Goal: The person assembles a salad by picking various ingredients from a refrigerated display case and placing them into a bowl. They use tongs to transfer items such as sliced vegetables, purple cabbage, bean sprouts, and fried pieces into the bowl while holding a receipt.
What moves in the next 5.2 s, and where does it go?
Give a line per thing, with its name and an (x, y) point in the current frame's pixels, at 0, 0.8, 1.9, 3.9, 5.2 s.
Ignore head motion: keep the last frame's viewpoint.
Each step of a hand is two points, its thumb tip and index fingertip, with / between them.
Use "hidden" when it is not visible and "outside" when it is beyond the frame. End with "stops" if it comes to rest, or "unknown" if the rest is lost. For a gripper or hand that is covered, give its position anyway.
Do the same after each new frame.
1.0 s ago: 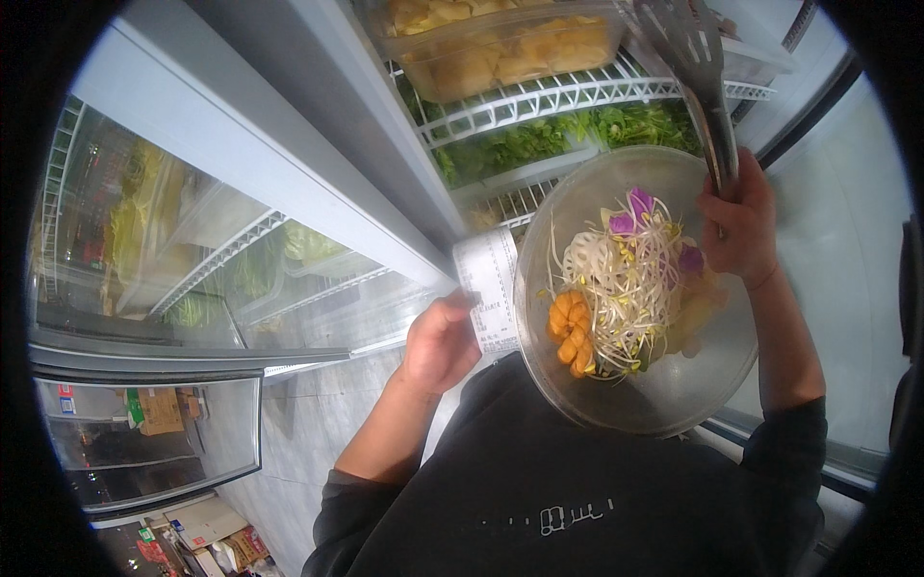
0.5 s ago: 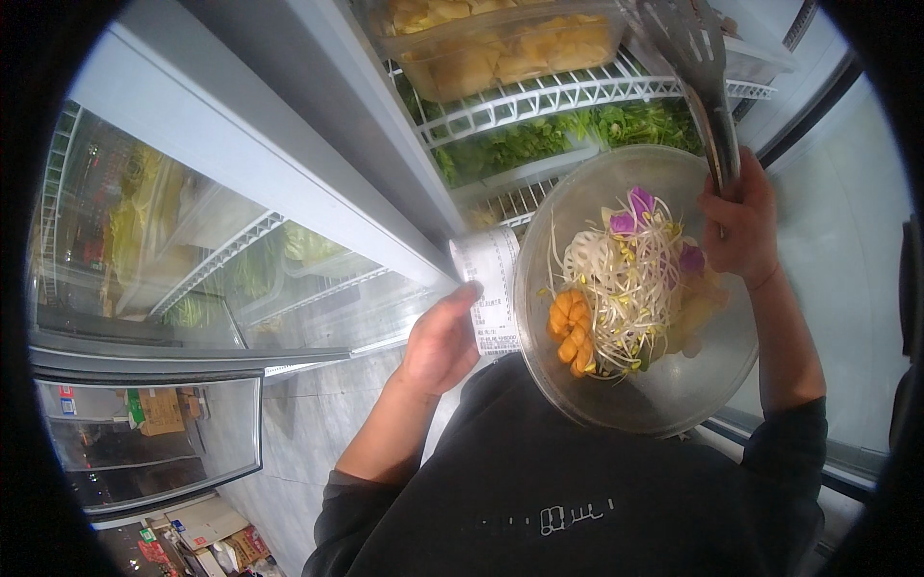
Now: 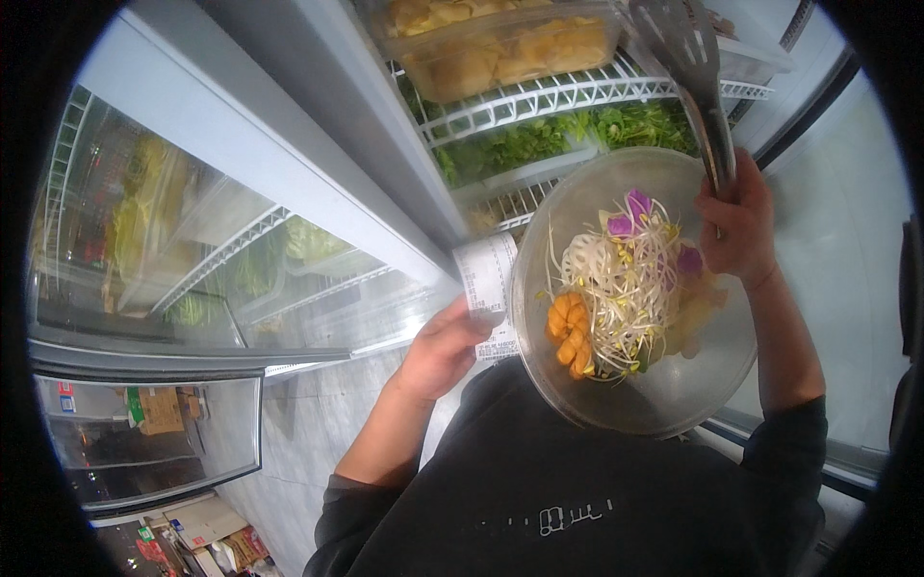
clear plastic bowl of vegetables: (635, 293) (628, 286) (623, 279) (609, 274) (368, 517)
white paper receipt: (488, 290) (484, 289) (477, 271) (473, 282) outside
left hand: (480, 328)/(502, 290) (496, 319)/(516, 296) (513, 316)/(523, 289) (524, 325)/(518, 286) outside/(346, 569)
right hand: (713, 213)/(704, 203) (704, 205)/(695, 195) (703, 204)/(687, 191) unknown

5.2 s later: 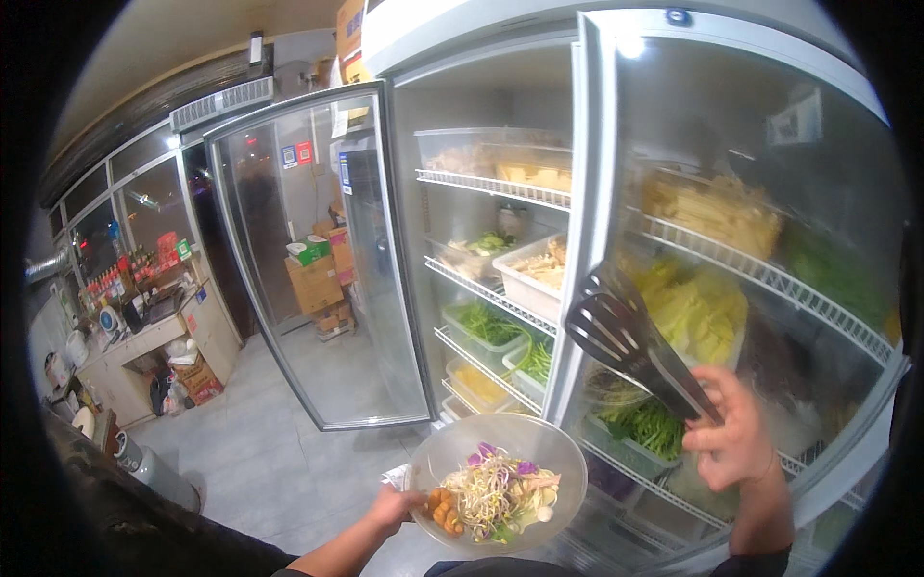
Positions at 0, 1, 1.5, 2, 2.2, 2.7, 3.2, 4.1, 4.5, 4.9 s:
clear plastic bowl of vegetables: (497, 486) (417, 336) (413, 324) (421, 315) (426, 318) (425, 317) (429, 313) (436, 318) stops
metal tongs: (653, 361) (512, 125) (513, 120) (513, 115) (502, 105) (460, 158) (471, 136) (488, 101) (496, 111) (497, 107)
white paper receipt: (396, 477) (345, 336) (342, 331) (353, 311) (358, 308) (363, 294) (366, 304) (371, 299) (374, 292) (372, 303)
bunch of oyster mushrooms: hidden hidden hidden (491, 120) (479, 112) (411, 244) (420, 293) (432, 292) stops
left hand: (421, 502)/(419, 472) (356, 351)/(364, 350) (354, 346)/(360, 344) (362, 324)/(369, 326) (364, 321)/(375, 319) (366, 307)/(382, 298) (374, 317)/(385, 310) (375, 312)/(388, 302) (378, 305)/(391, 296) (378, 316)/(389, 304)
right hand: (703, 453)/(690, 446) (531, 119)/(532, 122) (521, 137)/(527, 133) (542, 110)/(538, 111) (539, 107)/(530, 109) (488, 132)/(482, 137) (539, 121)/(539, 121) (521, 106)/(518, 102) (528, 106)/(527, 107) (519, 141)/(523, 140)

